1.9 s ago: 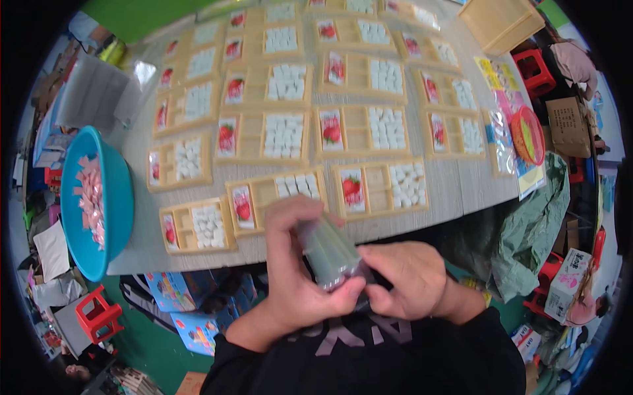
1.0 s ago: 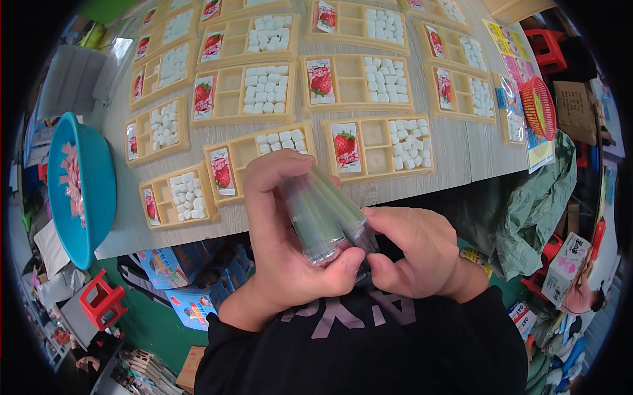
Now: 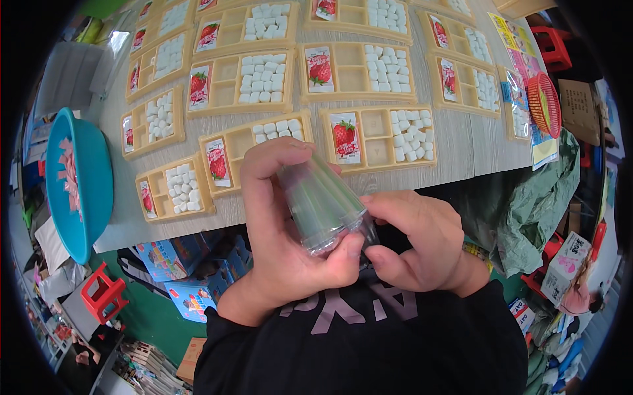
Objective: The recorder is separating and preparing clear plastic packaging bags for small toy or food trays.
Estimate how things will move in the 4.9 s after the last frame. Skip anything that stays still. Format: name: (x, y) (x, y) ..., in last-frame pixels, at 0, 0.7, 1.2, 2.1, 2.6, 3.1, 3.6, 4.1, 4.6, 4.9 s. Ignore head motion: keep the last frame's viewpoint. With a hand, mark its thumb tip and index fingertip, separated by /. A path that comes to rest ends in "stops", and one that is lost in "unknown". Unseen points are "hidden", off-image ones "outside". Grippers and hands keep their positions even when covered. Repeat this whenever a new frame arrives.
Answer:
stack of clear plastic lids: (324, 207) (333, 211) (339, 208) (342, 216) (323, 214) (323, 216) (331, 205) (331, 207) (326, 200) (333, 202)
left hand: (357, 239)/(301, 148) (359, 238)/(308, 159) (367, 235)/(315, 155) (373, 252)/(324, 157) (360, 243)/(304, 158) (359, 247)/(305, 161) (364, 238)/(309, 146) unknown
right hand: (363, 253)/(362, 200) (371, 240)/(366, 204) (375, 236)/(379, 189) (367, 254)/(376, 202) (361, 251)/(368, 206) (359, 253)/(363, 206) (364, 245)/(366, 190) (368, 246)/(366, 195) (368, 225)/(364, 179) (379, 217)/(390, 165)

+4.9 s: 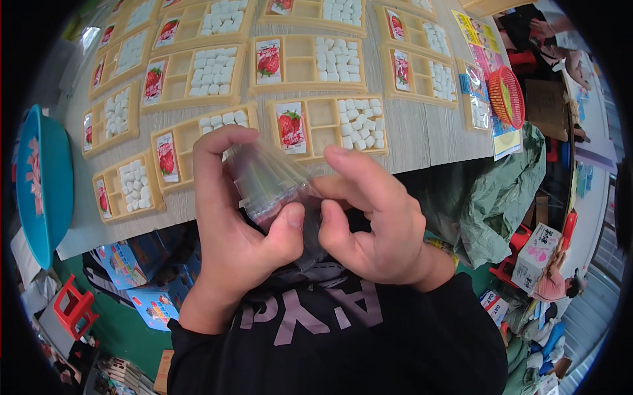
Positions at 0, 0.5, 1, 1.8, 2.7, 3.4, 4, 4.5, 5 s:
stack of clear plastic lids: (274, 190) (266, 206) (268, 206) (279, 203) (292, 226) (293, 227) (300, 249) (304, 247) (313, 248)
clear plastic lid: hidden (309, 186) (307, 173) (317, 199) (324, 232) (342, 226) (340, 261) (341, 259) (348, 257)
left hand: (295, 209)/(247, 132) (283, 201)/(241, 129) (284, 207)/(241, 130) (290, 208)/(253, 135) (299, 218)/(299, 152) (306, 224)/(305, 158) (308, 294)/(323, 213) (306, 291)/(332, 220) (312, 298)/(337, 227)
right hand: (325, 205)/(329, 145) (340, 181)/(339, 141) (339, 165)/(339, 151) (330, 196)/(328, 171) (321, 226)/(326, 181) (354, 218)/(362, 181) (355, 285)/(347, 243) (354, 271)/(340, 233) (363, 277)/(354, 234)

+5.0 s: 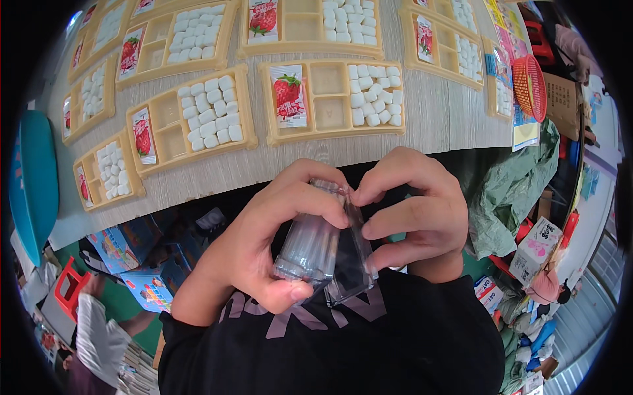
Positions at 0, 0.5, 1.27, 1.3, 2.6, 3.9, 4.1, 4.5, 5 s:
stack of clear plastic lids: (311, 244) (310, 245) (317, 255) (319, 254) (296, 267) (295, 260) (296, 261) (298, 259) (326, 246)
clear plastic lid: (352, 255) (352, 254) (353, 257) (355, 257) (336, 273) (332, 265) (333, 265) (334, 264) hidden
left hand: (308, 303)/(341, 219) (312, 292)/(341, 214) (325, 268)/(348, 207) (323, 269)/(346, 208) (304, 280)/(339, 213) (300, 275)/(341, 194) (300, 277)/(341, 195) (300, 276)/(342, 192) (341, 238)/(364, 185)
right hand: (368, 278)/(361, 228) (365, 270)/(356, 222) (367, 245)/(360, 204) (365, 245)/(358, 205) (356, 259)/(349, 228) (351, 250)/(344, 215) (353, 250)/(344, 213) (354, 249)/(349, 212) (373, 214)/(374, 196)

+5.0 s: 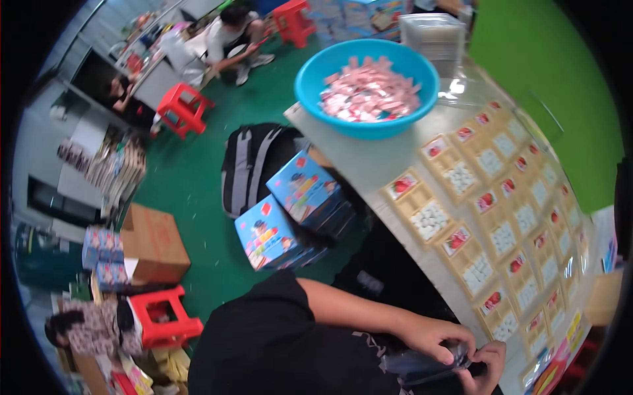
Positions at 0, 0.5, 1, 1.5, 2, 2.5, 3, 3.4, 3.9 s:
stack of clear plastic lids: (430, 360) (428, 364) (424, 347) (425, 344) (438, 354) (439, 353) (439, 355) (439, 357) (444, 354)
left hand: (448, 361)/(470, 352) (437, 371)/(461, 360) (444, 345)/(453, 320) (440, 342)/(452, 318) (432, 366)/(459, 355) (434, 365)/(460, 355) (434, 367)/(461, 357) (433, 369)/(462, 357) (439, 366)/(463, 351)
right hand: (458, 366)/(475, 356) (444, 376)/(466, 365) (452, 371)/(467, 358) (451, 361)/(467, 349) (449, 368)/(468, 358) (449, 367)/(471, 358) (447, 371)/(468, 363) (446, 374)/(469, 364) (444, 380)/(469, 367)

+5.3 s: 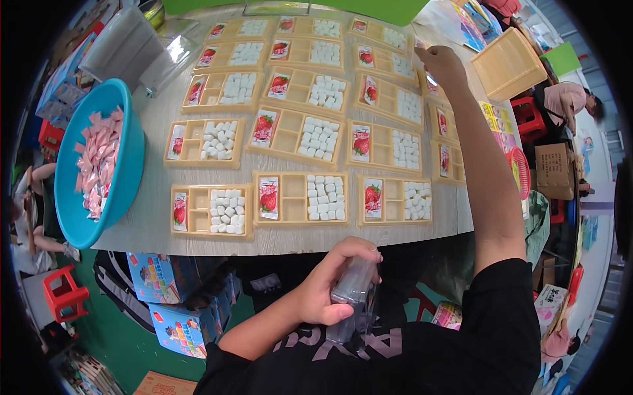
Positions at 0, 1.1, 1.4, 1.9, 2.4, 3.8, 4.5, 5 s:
stack of clear plastic lids: (353, 291) (358, 287) (359, 285) (353, 286) (348, 288) (283, 258) (275, 271) (276, 253)
clear plastic lid: (413, 59) (393, 59) (390, 63) (394, 92) (389, 100) stops
clear plastic lid: hidden hidden hidden hidden hidden (337, 184) (307, 51) (306, 53)
left hand: (351, 314)/(372, 254) (357, 311)/(374, 249) (358, 311)/(374, 249) (352, 310)/(365, 248) (346, 311)/(360, 249) (276, 263)/(256, 185) (270, 290)/(265, 213) (273, 265)/(257, 184)
right hand: (416, 48)/(428, 66) (400, 59)/(399, 39) (403, 80)/(400, 62) (393, 87)/(386, 75) (367, 95)/(368, 90) (385, 238)/(355, 155) (321, 65)/(313, 43) (328, 75)/(313, 52)

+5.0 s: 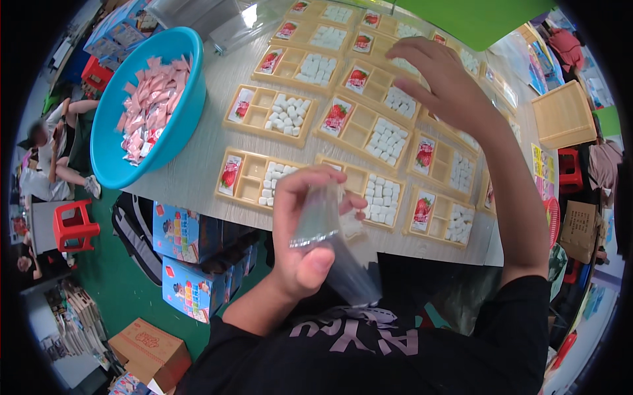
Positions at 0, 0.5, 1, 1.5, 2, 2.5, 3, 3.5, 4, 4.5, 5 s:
stack of clear plastic lids: (329, 242) (377, 231) (372, 236) (366, 230) (372, 234) (377, 237) (379, 235) (375, 244) (374, 265) (371, 253) (339, 248)
clear plastic lid: hidden hidden hidden hidden hidden hidden hidden (410, 249) (423, 250) (415, 243) (417, 109)
left hand: (330, 253)/(321, 170) (397, 249)/(363, 168) (395, 255)/(351, 171) (385, 244)/(337, 168) (390, 251)/(346, 174) (396, 252)/(352, 178) (404, 249)/(356, 174) (391, 250)/(357, 173) (374, 256)/(377, 194) (369, 257)/(377, 195) (329, 253)/(343, 191)
right hand: (404, 82)/(394, 55) (396, 269)/(405, 224) (395, 269)/(399, 225) (392, 264)/(394, 224) (398, 265)/(401, 222) (410, 259)/(409, 227) (413, 246)/(412, 220) (409, 249)/(434, 201) (442, 263)/(416, 215) (425, 278)/(415, 214) (422, 141)/(423, 94)

